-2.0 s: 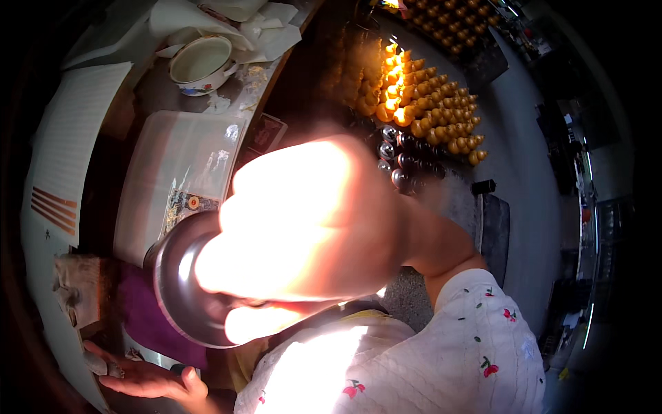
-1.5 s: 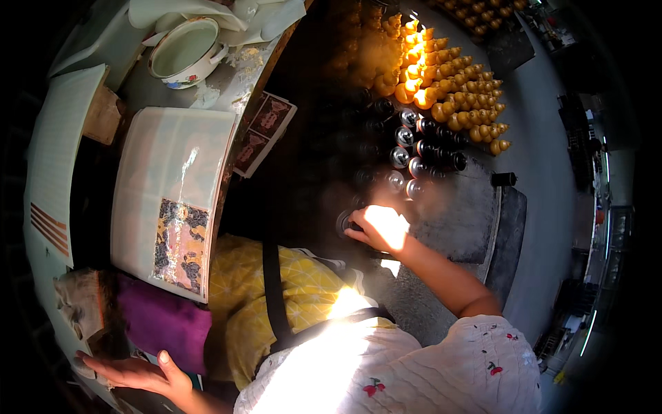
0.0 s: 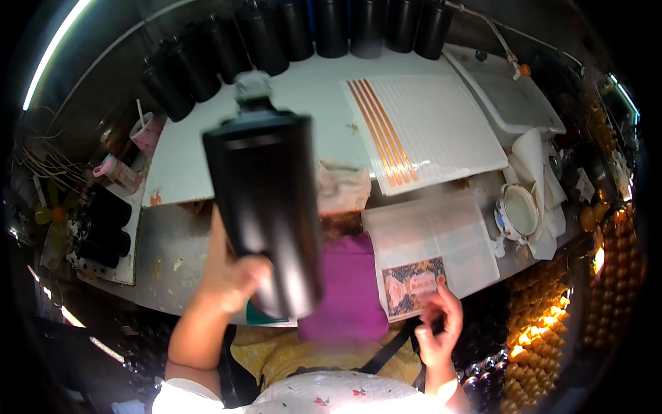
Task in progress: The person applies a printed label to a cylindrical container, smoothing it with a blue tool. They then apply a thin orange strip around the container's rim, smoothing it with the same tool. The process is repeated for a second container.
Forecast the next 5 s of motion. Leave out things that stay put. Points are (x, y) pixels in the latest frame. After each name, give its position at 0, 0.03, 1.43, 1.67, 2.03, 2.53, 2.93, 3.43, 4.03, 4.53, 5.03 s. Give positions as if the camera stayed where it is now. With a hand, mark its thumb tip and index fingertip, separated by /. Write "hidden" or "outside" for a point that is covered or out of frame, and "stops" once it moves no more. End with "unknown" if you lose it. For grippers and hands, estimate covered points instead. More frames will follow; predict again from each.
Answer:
black cylindrical bottle: (267, 207) (287, 244) (308, 258) (313, 257) (319, 258) (327, 258) (318, 266) (318, 259) stops
black and gold printed label: (415, 286) (415, 286) (430, 289) (500, 214) (511, 198) (433, 251) (368, 279) (366, 309) (336, 326) (326, 271) (325, 267)
blue squeegee: hidden hidden (449, 313) (523, 236) (508, 247) (463, 275) hidden hidden hidden (373, 280) (369, 274)
left hand: (265, 246)/(257, 175) (295, 302)/(273, 203) (325, 325)/(274, 259) (326, 323)/(276, 257) (331, 324)/(282, 258) (334, 318)/(318, 265) (333, 301)/(309, 234) (326, 368)/(334, 289) (295, 320)/(292, 310) (292, 240)/(289, 246) (291, 234)/(290, 241)
right hand: (407, 329)/(433, 288) (388, 330)/(421, 275) (464, 290)/(466, 294) (528, 202)/(529, 204) (522, 199)/(526, 198) (463, 234)/(468, 231) (390, 264)/(384, 264) (385, 306)/(383, 304) (374, 309)/(366, 304) (351, 233)/(347, 216) (350, 230)/(348, 209)

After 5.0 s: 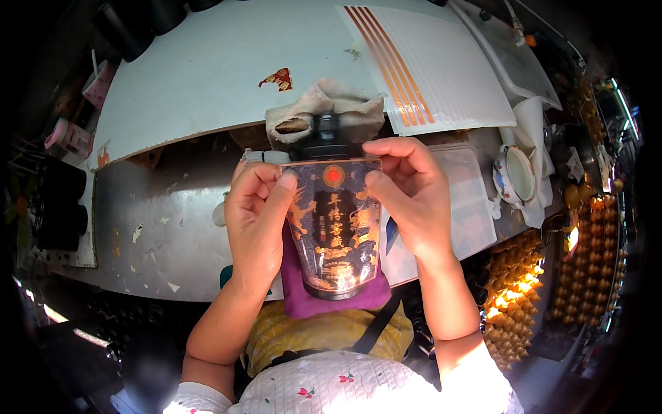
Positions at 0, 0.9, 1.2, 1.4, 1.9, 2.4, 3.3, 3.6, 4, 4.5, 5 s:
blue squeegee: (391, 234) (386, 231) (392, 252) (395, 262) (402, 288) hidden hidden hidden hidden hidden hidden
left hand: (291, 179)/(287, 188) (290, 171)/(282, 164) (327, 246)/(292, 172) (335, 253)/(285, 171) (297, 275)/(262, 188) (327, 283)/(297, 215) (318, 267)/(278, 183) (320, 263)/(285, 181) (320, 266)/(283, 178) (288, 277)/(271, 197) (300, 271)/(278, 203)
right hand: (367, 177)/(368, 149) (369, 171)/(374, 138) (369, 208)/(371, 161) (367, 210)/(374, 161) (384, 243)/(392, 190) (373, 252)/(367, 219) (355, 261)/(372, 183) (350, 272)/(362, 187) (349, 272)/(362, 188) (365, 261)/(381, 193) (358, 258)/(365, 191)

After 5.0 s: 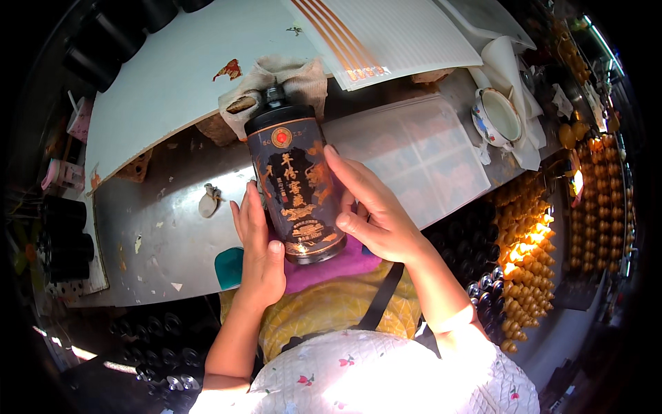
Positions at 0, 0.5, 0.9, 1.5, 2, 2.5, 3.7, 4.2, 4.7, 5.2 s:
blue squeegee: hidden (367, 243) hidden hidden hidden hidden hidden hidden (379, 169) (336, 190)
left hand: (280, 242)/(252, 183) (281, 242)/(250, 177) (279, 207)/(246, 144) (314, 244)/(244, 148) (314, 248)/(256, 182) (325, 249)/(264, 184) (325, 248)/(267, 187) (308, 264)/(258, 182) (323, 258)/(254, 189) (320, 254)/(265, 190)
right hand: (336, 221)/(327, 152) (332, 211)/(328, 141) (316, 199)/(319, 122) (330, 179)/(348, 115) (345, 224)/(331, 178) (352, 211)/(330, 187) (346, 208)/(360, 142) (325, 199)/(329, 132) (392, 161)/(397, 132) (336, 194)/(352, 158)

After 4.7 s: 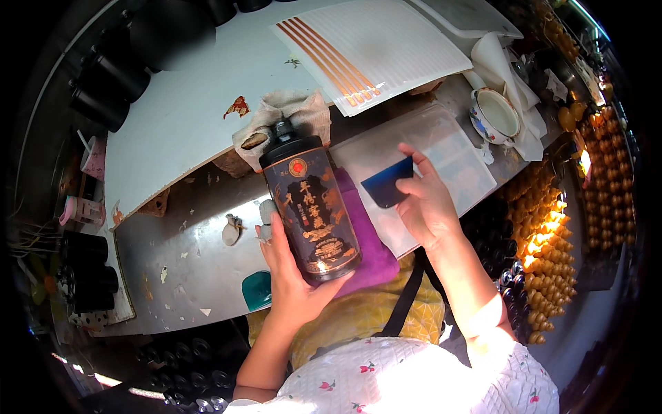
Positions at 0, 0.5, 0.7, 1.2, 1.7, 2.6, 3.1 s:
black cylindrical bottle: (309, 207) (310, 207) (305, 203) (314, 204) (314, 206) (308, 204) (316, 195)
blue squeegee: (388, 183) (349, 210) (319, 212) (357, 204) (288, 132) (354, 219) (322, 175)
teal squeegee: (258, 290) (258, 290) (258, 290) (258, 290) (277, 291) (275, 253) (268, 198)
left hand: (344, 272)/(273, 215) (341, 270)/(284, 215) (345, 269)/(283, 215) (340, 272)/(275, 217) (277, 300)/(261, 269) (274, 244)/(254, 229) (272, 189)/(253, 173)
right hand: (399, 174)/(401, 146) (349, 213)/(360, 179) (324, 212)/(320, 183) (359, 202)/(373, 172) (292, 139)/(288, 122) (353, 216)/(369, 206) (324, 175)/(343, 162)

